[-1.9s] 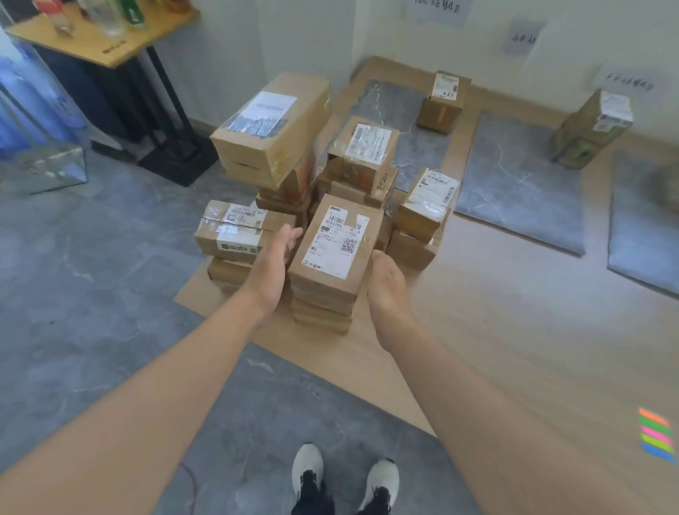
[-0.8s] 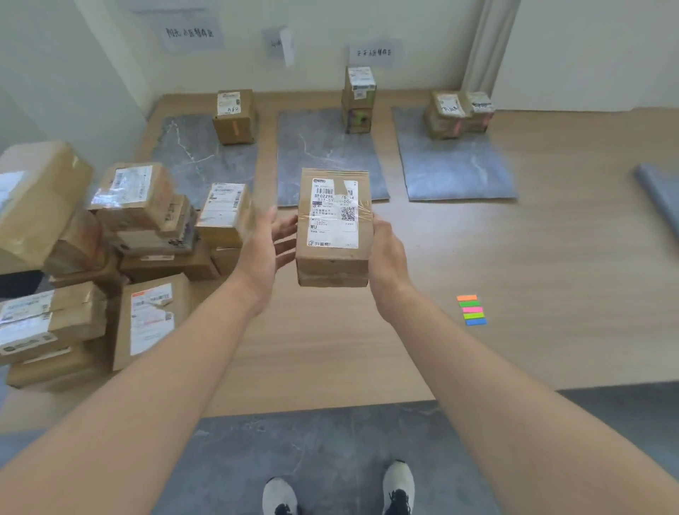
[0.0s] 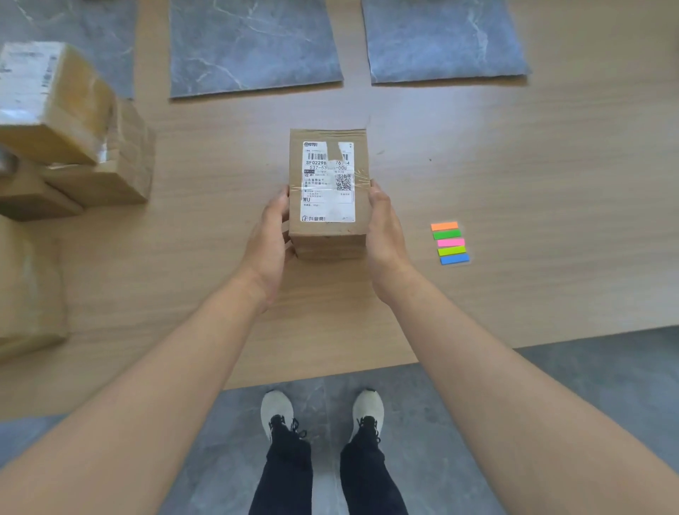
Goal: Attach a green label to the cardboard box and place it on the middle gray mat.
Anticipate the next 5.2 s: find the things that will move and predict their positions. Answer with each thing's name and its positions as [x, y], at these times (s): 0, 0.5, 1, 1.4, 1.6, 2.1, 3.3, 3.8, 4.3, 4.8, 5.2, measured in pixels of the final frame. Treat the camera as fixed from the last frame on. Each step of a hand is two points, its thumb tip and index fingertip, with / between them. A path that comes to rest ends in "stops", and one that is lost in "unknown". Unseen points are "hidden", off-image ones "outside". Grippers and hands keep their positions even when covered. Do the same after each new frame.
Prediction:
cardboard box with torn shipping label: [329, 192] [324, 186] [324, 186] [324, 186] [324, 186] [324, 186] [324, 186] [324, 186] [331, 192] [316, 51] outside
green sticky label: hidden hidden hidden hidden [437, 238] [491, 228] [344, 249] [344, 246] [346, 244] [351, 123] outside
left hand: [289, 197]/[316, 202] [375, 132]/[377, 113] [430, 214]/[432, 200] [434, 226]/[432, 216] [437, 235]/[438, 227] [442, 237]/[437, 226] [341, 250]/[345, 254] [325, 263]/[330, 262] [273, 222]/[302, 206] [221, 43]/[275, 24] outside
right hand: [372, 192]/[362, 177] [449, 208]/[445, 194] [431, 231]/[445, 228] [443, 232]/[444, 229] [447, 240]/[448, 237] [501, 231]/[515, 223] [352, 243]/[348, 221] [354, 240]/[354, 228] [371, 218]/[360, 207] [405, 47]/[357, 46] outside

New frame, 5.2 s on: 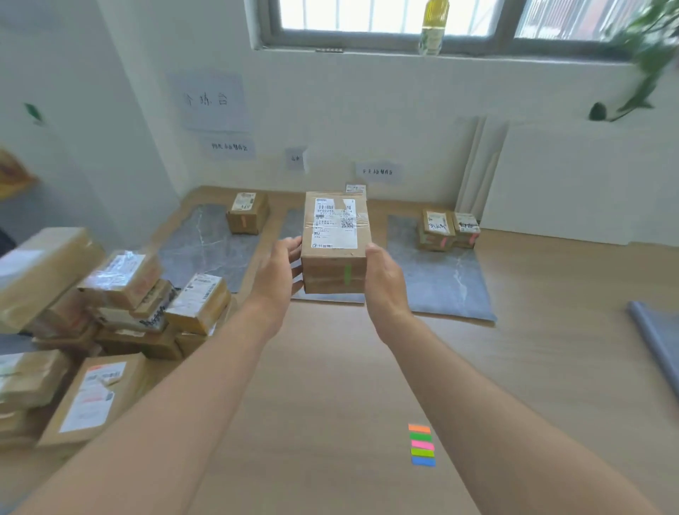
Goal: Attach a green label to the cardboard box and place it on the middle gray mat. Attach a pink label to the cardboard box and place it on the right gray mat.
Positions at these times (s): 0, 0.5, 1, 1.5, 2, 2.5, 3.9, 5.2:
cardboard box with torn shipping label: [335, 241] [310, 220] [312, 212] [324, 221] stops
small cardboard box with glossy tape: [197, 304] [197, 304] [197, 304] [197, 304] [197, 304] [197, 304] [197, 304] [315, 331]
green sticky label: [348, 274] [314, 240] [314, 226] [326, 231] stops
left hand: [289, 240]/[313, 235] [276, 212]/[291, 209] [290, 204]/[304, 199] [304, 212]/[314, 211] [300, 210]/[302, 212] [284, 193]/[292, 194] [117, 301]/[132, 294] [275, 332]/[299, 336]
right hand: [370, 246]/[351, 246] [328, 220]/[321, 218] [321, 209]/[322, 209] [332, 223]/[334, 223] [336, 220]/[342, 224] [322, 205]/[321, 205] [201, 302]/[186, 300] [330, 349]/[319, 338]

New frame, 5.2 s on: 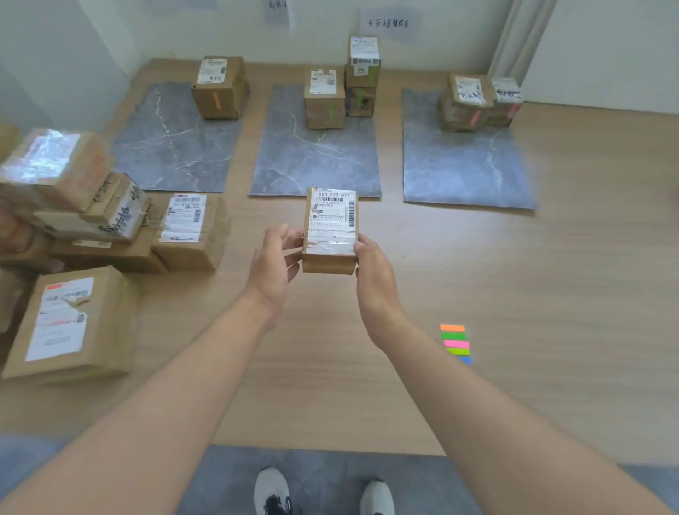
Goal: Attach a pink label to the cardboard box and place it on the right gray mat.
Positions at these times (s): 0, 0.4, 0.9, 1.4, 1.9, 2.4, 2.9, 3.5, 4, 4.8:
small cardboard box with glossy tape: [331, 229] [371, 287] [371, 297] stops
pink sticky label: hidden hidden hidden hidden hidden hidden [456, 346] [498, 344] [486, 349] [378, 342]
left hand: [284, 227]/[317, 231] [341, 294]/[358, 298] [354, 302]/[363, 290] [435, 340]/[453, 324] [440, 352]/[451, 339] [454, 349]/[455, 332] [454, 343]/[452, 330] [452, 338]/[450, 325] [443, 354]/[445, 347] [374, 352]/[378, 350]
right hand: [360, 246]/[343, 234] [403, 314]/[390, 296] [436, 332]/[437, 315] [452, 345]/[458, 341] [449, 342]/[456, 341] [454, 344]/[457, 342] [457, 347]/[461, 345] [512, 342]/[515, 346] [499, 352]/[514, 354] [384, 358]/[386, 353]

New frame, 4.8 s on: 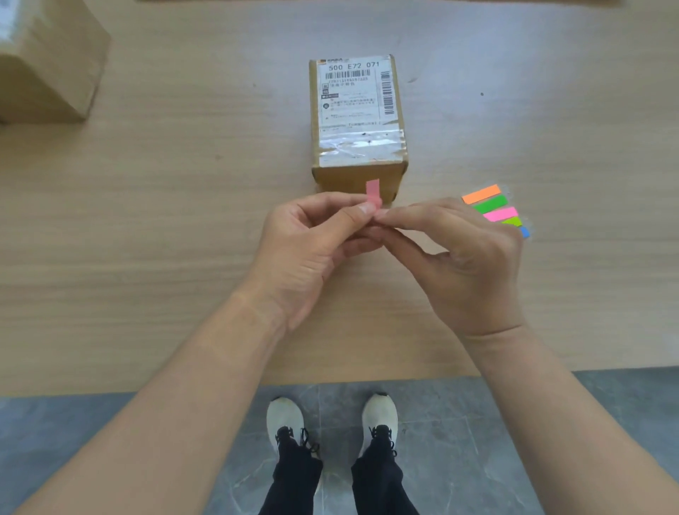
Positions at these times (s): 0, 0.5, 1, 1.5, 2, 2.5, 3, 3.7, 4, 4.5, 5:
small cardboard box with glossy tape: [358, 125] [358, 125] [358, 125] [360, 122] outside hidden outside outside outside outside outside
pink sticky label: [373, 193] [366, 196] [366, 184] [368, 181] outside hidden outside outside outside outside outside
left hand: [367, 213]/[374, 211] [365, 187]/[367, 207] [325, 192]/[329, 199] [269, 139]/[324, 130] unknown
right hand: [385, 222]/[390, 212] [380, 163]/[388, 140] [374, 177]/[384, 149] [410, 134]/[378, 129] unknown

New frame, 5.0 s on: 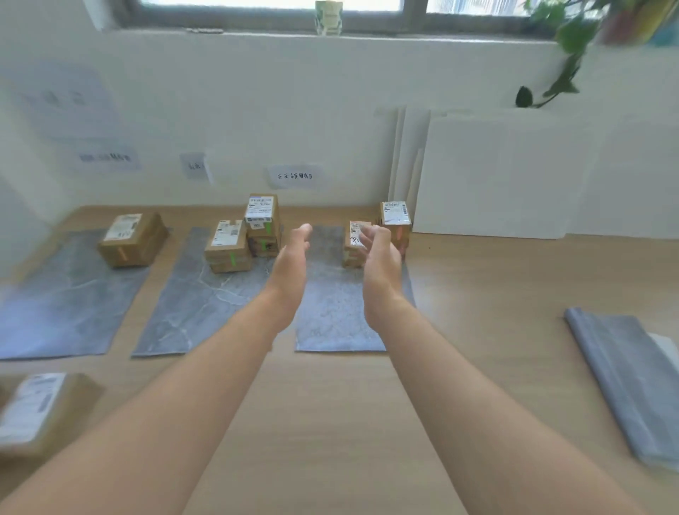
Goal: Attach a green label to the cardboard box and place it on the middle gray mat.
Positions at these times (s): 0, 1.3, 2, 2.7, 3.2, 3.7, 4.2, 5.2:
small creased cardboard box: [42, 412] [42, 412] [45, 412] [81, 421] [177, 489] [214, 511] stops
left hand: [313, 221]/[316, 226] outside outside outside/[2, 432] [102, 513]/outside outside outside outside
right hand: [368, 232]/[351, 234] outside outside [44, 453]/[60, 431] outside/[178, 514] outside outside outside

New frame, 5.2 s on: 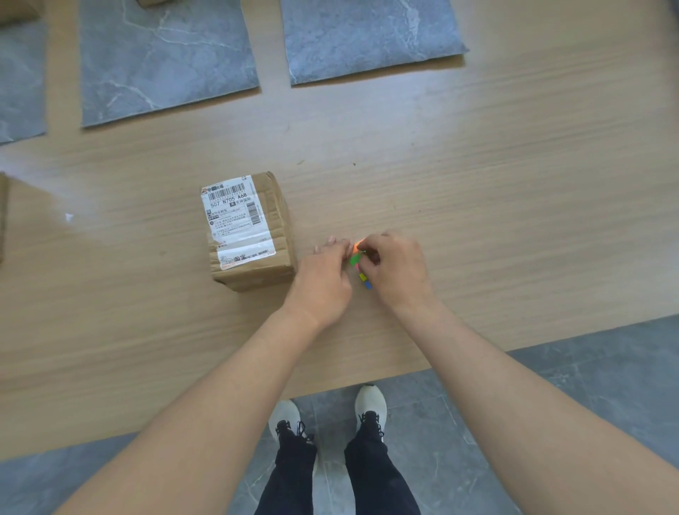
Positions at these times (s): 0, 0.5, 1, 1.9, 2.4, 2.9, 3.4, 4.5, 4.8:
small creased cardboard box: [247, 229] [247, 229] [247, 229] [247, 229] [247, 229] [247, 229] [241, 235] outside outside
green sticky label: [355, 258] [413, 231] [336, 281] [267, 292] [267, 288] [267, 286] [255, 281] outside outside
left hand: [332, 270]/[349, 249] [342, 262]/[356, 241] [329, 284]/[337, 292] [261, 284]/[267, 292] [269, 290]/[257, 290] [267, 282]/[249, 296] [185, 270]/[215, 256] outside outside
right hand: [361, 260]/[359, 254] [426, 240]/[441, 230] [345, 296]/[349, 292] [275, 271]/[269, 262] [270, 266]/[270, 259] [273, 270]/[272, 263] [276, 252]/[285, 230] outside outside

